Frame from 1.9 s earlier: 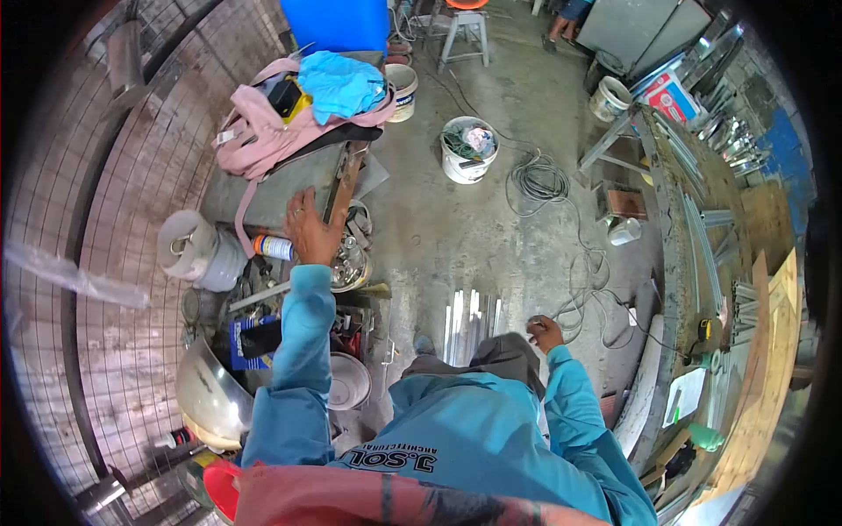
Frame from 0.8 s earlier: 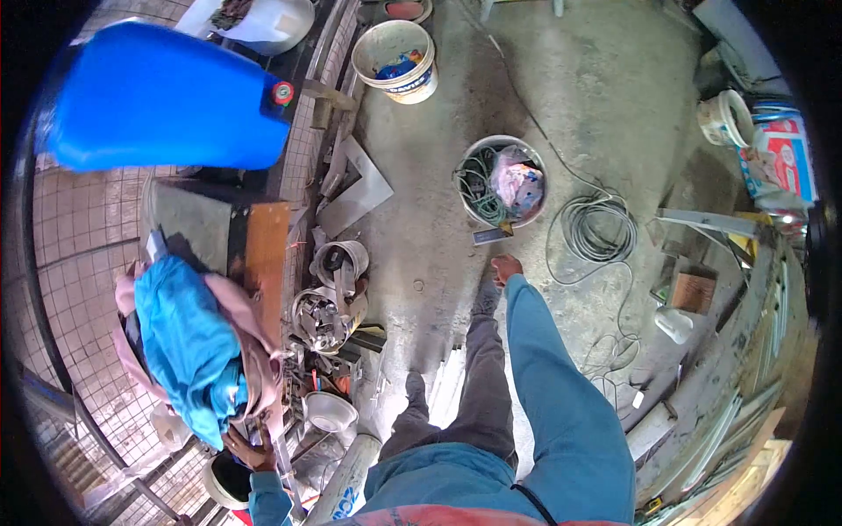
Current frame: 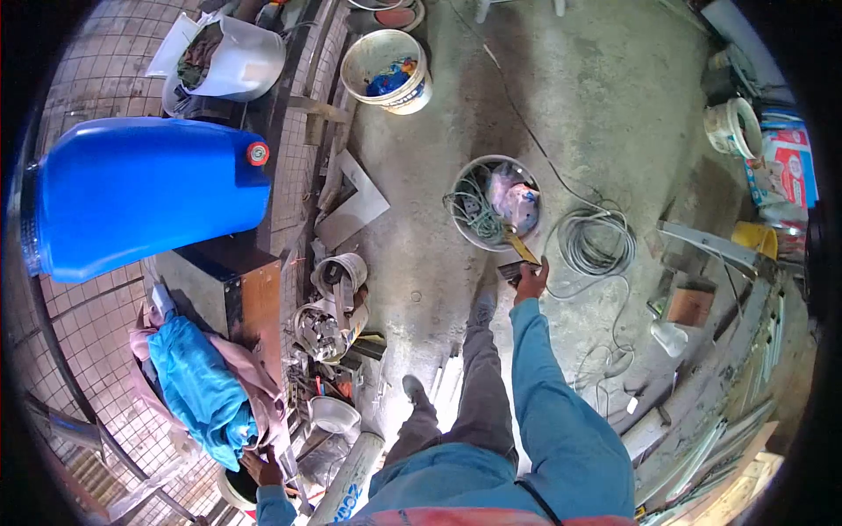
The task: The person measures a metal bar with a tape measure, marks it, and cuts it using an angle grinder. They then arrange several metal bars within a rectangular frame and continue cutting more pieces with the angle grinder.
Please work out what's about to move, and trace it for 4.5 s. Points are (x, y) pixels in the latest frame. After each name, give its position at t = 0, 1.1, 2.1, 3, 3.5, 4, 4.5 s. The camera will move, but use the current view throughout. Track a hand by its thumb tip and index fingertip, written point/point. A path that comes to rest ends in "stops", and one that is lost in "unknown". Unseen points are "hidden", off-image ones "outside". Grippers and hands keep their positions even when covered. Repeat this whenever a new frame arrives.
yellow try square with dark handle: (521, 251) (523, 434) (481, 520) outside outside outside outside
left hand: (271, 447)/(240, 445) (503, 412)/(534, 398) (479, 496)/(489, 502) outside outside outside outside
right hand: (521, 262)/(538, 253) (523, 422)/(532, 413) (476, 504)/(478, 499) outside outside outside outside

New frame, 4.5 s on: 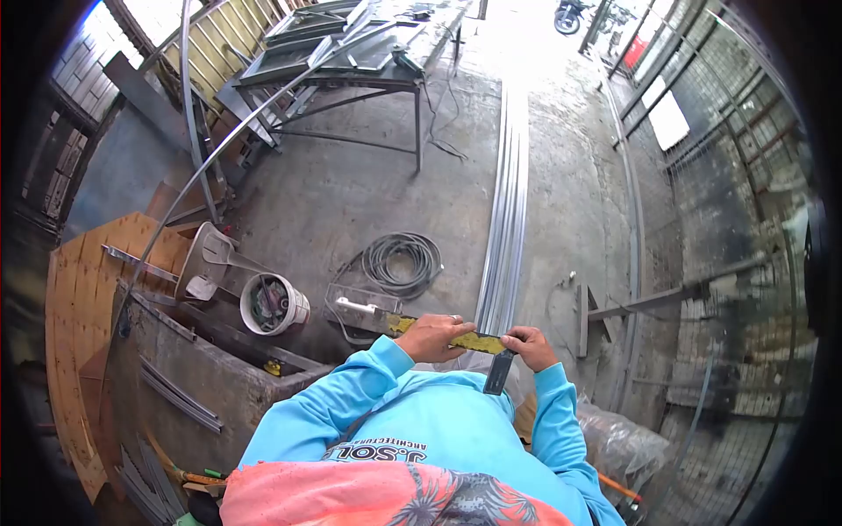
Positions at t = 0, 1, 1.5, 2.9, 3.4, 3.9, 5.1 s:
yellow try square with dark handle: (468, 341) (401, 102) (382, 29) stops
long square metal bar: (226, 142) (226, 142) (226, 142) (334, 34) (334, 33) (341, 34) (330, 38)
left hand: (460, 351)/(472, 327) (398, 124)/(391, 115) (323, 69)/(314, 60) (334, 56)/(331, 61) stops
right hand: (501, 338)/(501, 342) (418, 114)/(416, 118) (402, 46)/(405, 47) (392, 30)/(398, 32) stops

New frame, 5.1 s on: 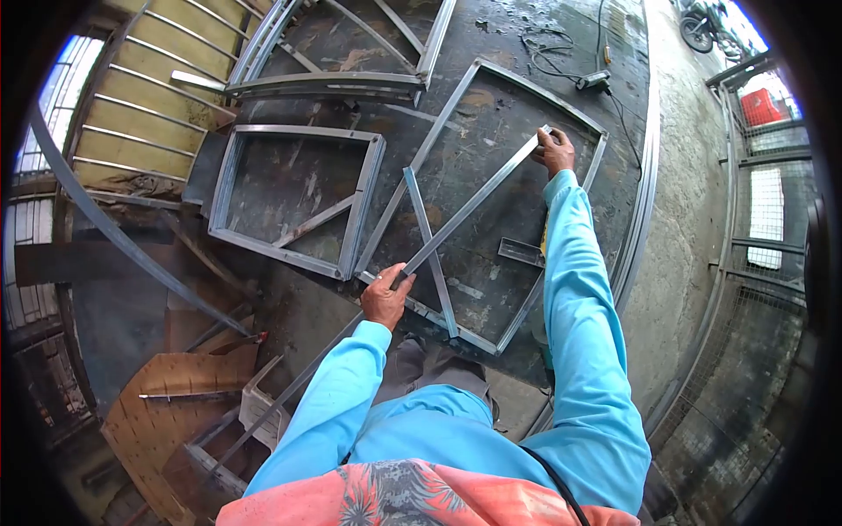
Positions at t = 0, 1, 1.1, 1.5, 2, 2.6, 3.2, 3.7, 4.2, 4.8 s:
long square metal bar: (399, 277) (398, 272) (398, 272) (399, 273) (400, 275) (402, 267) (347, 331) (347, 331) (347, 331) (333, 344)
teal angle grinder: (548, 341) (548, 341) (548, 341) (548, 341) (548, 341) (560, 332) (543, 318) (511, 335) (498, 315) (491, 302)
left hand: (411, 277)/(403, 265) (410, 277)/(402, 265) (410, 276)/(403, 265) (412, 277)/(403, 263) (412, 277)/(403, 265) (414, 278)/(397, 259) (497, 393)/(486, 367) (527, 421)/(535, 386) (475, 398)/(476, 376) (359, 330)/(342, 315)
right hand: (538, 129)/(543, 127) (527, 136)/(542, 128) (526, 136)/(542, 128) (529, 136)/(544, 127) (622, 176)/(618, 171) (562, 349)/(579, 337) (529, 352)/(539, 328) (527, 380)/(494, 346) (472, 334)/(471, 298) (450, 295)/(457, 274)

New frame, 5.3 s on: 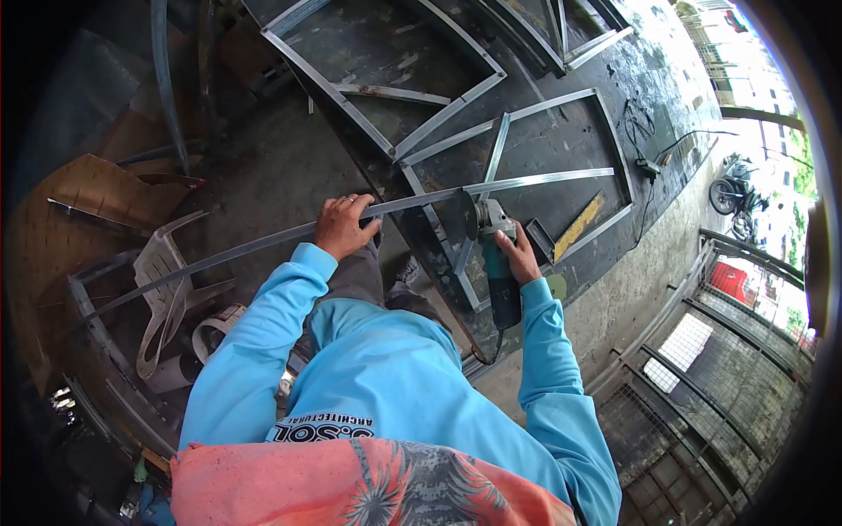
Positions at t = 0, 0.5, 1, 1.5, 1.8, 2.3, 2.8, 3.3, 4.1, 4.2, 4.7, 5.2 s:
long square metal bar: (339, 220) (340, 218) (427, 185) (410, 203) (412, 246) (409, 258) (404, 263) (402, 261) (379, 268) (379, 268) (377, 267) (389, 271)
teal angle grinder: (497, 256) (501, 261) (524, 324) (526, 355) (532, 345) (527, 319) (523, 312) (523, 304) (521, 306) (519, 306) (525, 298) (526, 315)
short square metal bar piece: hidden hidden (546, 171) (541, 146) stops
left hand: (377, 221)/(369, 199) (379, 223)/(371, 201) (481, 191)/(472, 172) (431, 212)/(413, 203) (441, 254)/(419, 248) (457, 267)/(435, 258) (454, 265)/(434, 257) (459, 266)/(435, 258) (460, 263)/(437, 257) (460, 263)/(437, 257) (458, 262)/(437, 257) (456, 268)/(438, 261)
right hand: (498, 232)/(497, 221) (502, 241)/(501, 226) (529, 321)/(521, 296) (532, 348)/(515, 324) (535, 334)/(527, 307) (526, 295)/(522, 275) (518, 289)/(516, 272) (516, 284)/(517, 267) (517, 280)/(518, 267) (517, 280)/(516, 268) (528, 275)/(523, 260) (525, 292)/(522, 277)

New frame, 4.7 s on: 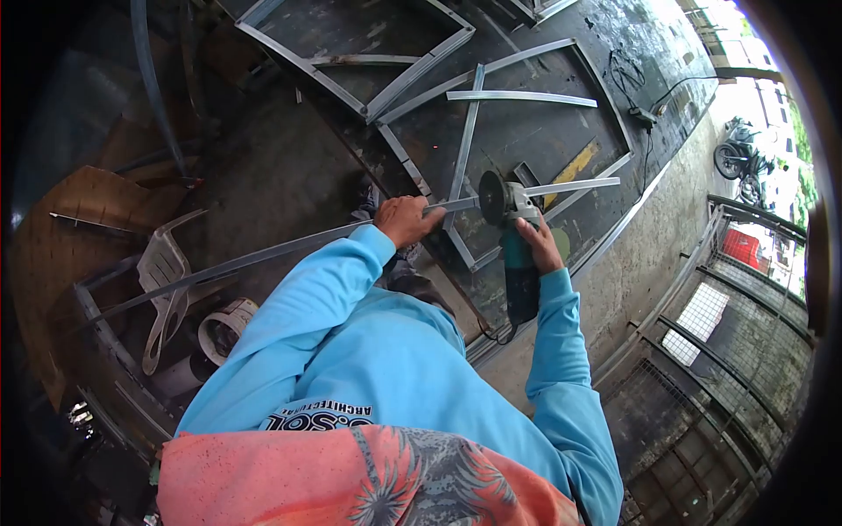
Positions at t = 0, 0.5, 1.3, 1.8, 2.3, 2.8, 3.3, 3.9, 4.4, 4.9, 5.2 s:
long square metal bar: (358, 227) (372, 232) (367, 234) (366, 234) (379, 225) (368, 233) (367, 232) (365, 236) (358, 234) (366, 236) (366, 235)
teal angle grinder: (516, 241) (517, 262) (514, 257) (515, 258) (520, 241) (516, 262) (516, 258) (513, 250) (524, 282) (517, 268) (517, 266)
right hand: (519, 219)/(514, 208) (518, 240)/(516, 229) (509, 230)/(513, 217) (510, 232)/(520, 219) (522, 216)/(521, 203) (514, 237)/(515, 226) (511, 232)/(512, 221) (508, 227)/(522, 214) (527, 258)/(522, 248) (515, 243)/(514, 231) (515, 241)/(514, 230)

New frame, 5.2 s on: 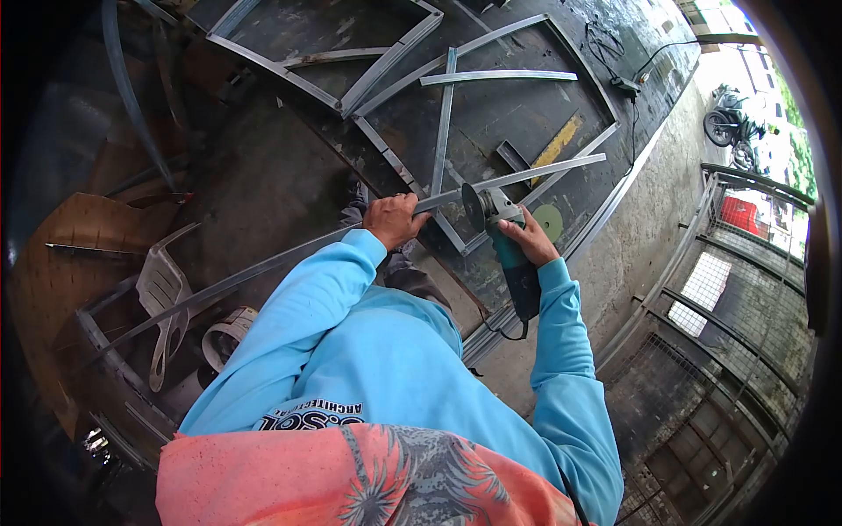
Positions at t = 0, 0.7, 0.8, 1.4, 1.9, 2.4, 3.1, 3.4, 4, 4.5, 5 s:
long square metal bar: (351, 229) (348, 231) (347, 231) (328, 239) (313, 245) (261, 262) (399, 207) stops
teal angle grinder: (508, 246) (508, 237) (509, 237) (505, 229) (506, 243) (523, 255) (530, 285) (521, 328) (531, 320) (506, 308) (471, 292)
short square metal bar piece: hidden hidden hidden (541, 173) (541, 173) (541, 173) (541, 173) (546, 170) (470, 74) (316, 13) (321, 13)
left hand: (428, 214)/(412, 207) (429, 213)/(412, 208) (430, 213)/(413, 208) (428, 214)/(413, 209) (429, 215)/(413, 208) (425, 208)/(409, 200) (468, 175)/(485, 172) (489, 190)/(501, 193) (486, 167)/(485, 134) (355, 24)/(350, 30) (360, 19)/(354, 25)
right hand: (502, 220)/(502, 210) (497, 213)/(500, 200) (496, 211)/(499, 200) (496, 200)/(495, 192) (498, 212)/(500, 204) (538, 243)/(516, 231) (549, 283)/(529, 265) (542, 328)/(524, 309) (552, 320)/(534, 301) (526, 303)/(513, 288) (491, 284)/(482, 270)

